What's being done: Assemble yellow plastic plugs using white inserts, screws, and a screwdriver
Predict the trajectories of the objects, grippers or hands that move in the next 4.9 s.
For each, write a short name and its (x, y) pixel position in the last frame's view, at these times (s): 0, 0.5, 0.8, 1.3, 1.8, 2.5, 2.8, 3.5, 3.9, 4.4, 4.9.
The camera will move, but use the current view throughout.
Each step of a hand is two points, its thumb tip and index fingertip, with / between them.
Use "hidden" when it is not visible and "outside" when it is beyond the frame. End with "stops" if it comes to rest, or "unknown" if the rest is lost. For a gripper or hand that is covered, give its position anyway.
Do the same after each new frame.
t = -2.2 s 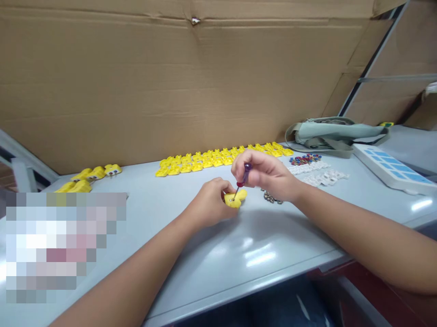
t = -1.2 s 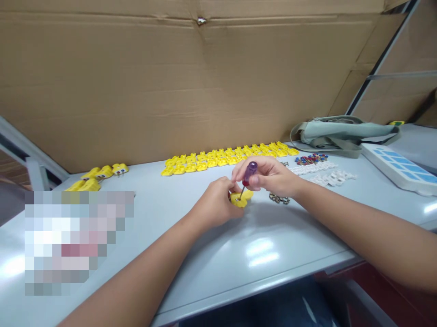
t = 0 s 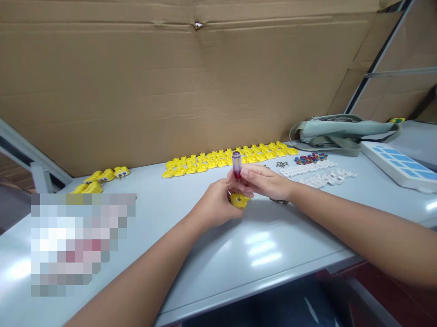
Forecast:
purple-handled screwdriver: (238, 174) (243, 178) (239, 177) (246, 180) (237, 172) (235, 173) (235, 173) (235, 180) (232, 181) (211, 185) hidden
yellow plug body with white insert: (239, 200) (240, 199) (240, 200) (238, 202) (239, 199) (241, 204) (241, 204) (236, 214) (236, 214) (237, 211) (239, 200)
yellow plug cover: (238, 198) (238, 197) (238, 198) (237, 200) (238, 197) (240, 201) (240, 201) (236, 210) (235, 210) (236, 207) (239, 196)
left hand: (239, 211)/(250, 196) (240, 210)/(244, 201) (238, 210)/(245, 199) (240, 210)/(240, 204) (237, 210)/(243, 199) (241, 185)/(237, 160) (236, 165)/(239, 147) (245, 174)/(249, 163) (242, 176)/(239, 165) (238, 173)/(213, 193) (208, 171)/(198, 171)
right hand: (241, 173)/(229, 184) (238, 191)/(242, 187) (238, 189)/(236, 189) (239, 196)/(238, 190) (238, 188)/(235, 189) (237, 187)/(235, 191) (240, 198)/(233, 195) (242, 225)/(228, 210) (242, 226)/(232, 212) (242, 223)/(233, 210) (246, 210)/(233, 198)

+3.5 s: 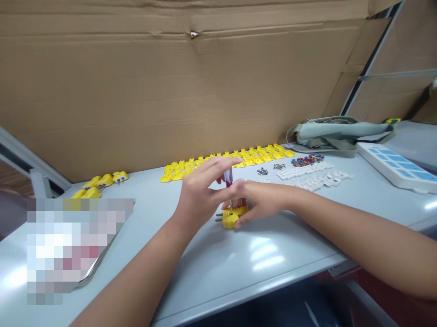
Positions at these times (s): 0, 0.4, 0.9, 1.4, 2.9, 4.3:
purple-handled screwdriver: (229, 184) (227, 185) (206, 189) hidden (217, 196) (217, 196)
yellow plug body with white insert: (233, 217) (232, 218) (233, 215) (236, 203) (232, 188) (232, 187)
yellow plug cover: (232, 213) (232, 214) (232, 211) (236, 199) (235, 186) (235, 186)
left hand: (239, 178)/(243, 167) (236, 181)/(233, 170) (232, 177)/(207, 198) (204, 175)/(194, 175) (234, 197)/(230, 185) (231, 196)/(231, 184)
right hand: (238, 229)/(225, 214) (238, 229)/(229, 216) (238, 226)/(229, 214) (243, 213)/(230, 201) (235, 201)/(240, 186) (234, 200)/(242, 185)

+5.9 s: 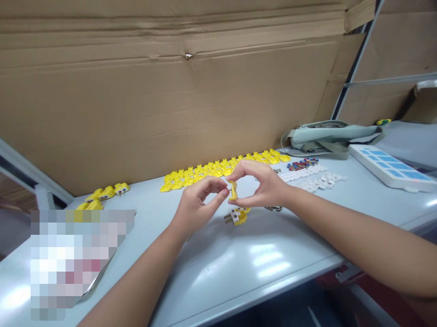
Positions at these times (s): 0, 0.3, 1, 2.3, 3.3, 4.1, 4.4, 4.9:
purple-handled screwdriver: (205, 216) (205, 216) (205, 216) (205, 216) (205, 216) (212, 208) (211, 199) (249, 171)
yellow plug cover: (234, 191) (232, 193) (230, 183) (164, 171) hidden hidden hidden hidden
left hand: (228, 192)/(227, 191) (228, 194)/(231, 194) (229, 191)/(230, 191) (160, 181)/(161, 179) unknown
right hand: (232, 201)/(233, 185) (232, 202)/(230, 189) (232, 190)/(228, 187) (278, 168)/(278, 168) (257, 174)/(254, 178) (247, 210)/(236, 215) (232, 203)/(225, 194) (247, 152)/(243, 152)

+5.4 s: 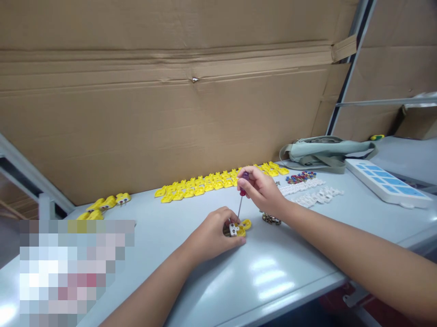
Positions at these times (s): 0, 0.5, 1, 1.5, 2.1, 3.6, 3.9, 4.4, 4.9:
purple-handled screwdriver: (242, 193) (242, 198) (239, 199) (240, 200) (239, 199) (230, 197) (232, 196) stops
left hand: (244, 240)/(239, 230) (245, 240)/(239, 230) (247, 240)/(239, 228) (246, 240)/(239, 228) (242, 238)/(234, 227) stops
right hand: (239, 183)/(238, 181) (236, 193)/(238, 183) (240, 186)/(240, 192) (236, 191)/(242, 191) (237, 196)/(239, 192) (229, 199)/(230, 201) (229, 204)/(229, 200) (233, 202)/(234, 207) (232, 208)/(239, 204)

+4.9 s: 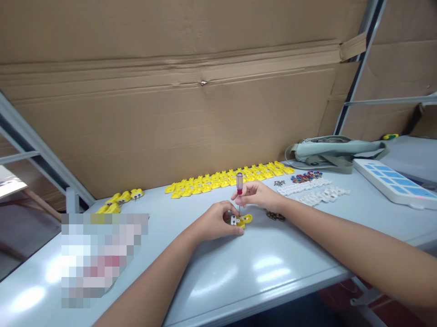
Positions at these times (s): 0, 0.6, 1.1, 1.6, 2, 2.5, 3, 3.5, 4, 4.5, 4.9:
purple-handled screwdriver: (240, 193) (236, 197) (235, 195) (235, 191) (238, 180) (238, 202) (263, 187) (256, 180) (241, 195) (243, 196) (239, 195)
yellow plug body with white insert: (240, 221) (240, 221) (237, 223) (238, 225) (236, 228) (233, 226) (235, 227) (238, 225) stops
left hand: (243, 232)/(238, 220) (240, 230)/(242, 220) (233, 232)/(241, 222) (240, 220)/(241, 223) (240, 216)/(237, 220) (240, 202)/(235, 210) (231, 240)/(242, 224) (241, 241)/(243, 222) (245, 235)/(245, 224) (246, 235)/(244, 226) (246, 234)/(240, 225)
right hand: (237, 203)/(243, 200) (236, 205)/(236, 212) (237, 206)/(239, 207) (236, 201)/(236, 209) (239, 190)/(237, 195) (235, 204)/(237, 204) (270, 186)/(262, 187) (253, 183)/(253, 184) (236, 194)/(233, 184) (240, 198)/(238, 189) (238, 198)/(234, 179)

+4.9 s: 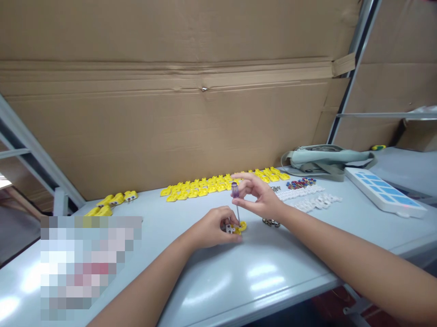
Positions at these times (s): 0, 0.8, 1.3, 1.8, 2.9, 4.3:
purple-handled screwdriver: (236, 200) (241, 201) (240, 200) (239, 203) (232, 200) (238, 190)
left hand: (242, 240)/(236, 231) (243, 241)/(239, 231) (241, 240)/(238, 230) (236, 238)/(237, 232) (236, 237)/(245, 224) (240, 227)/(242, 231)
right hand: (235, 203)/(232, 184) (243, 188)/(238, 192) (242, 191)/(234, 192) (237, 204)/(235, 201) (234, 209)/(234, 216) (238, 199)/(235, 204)

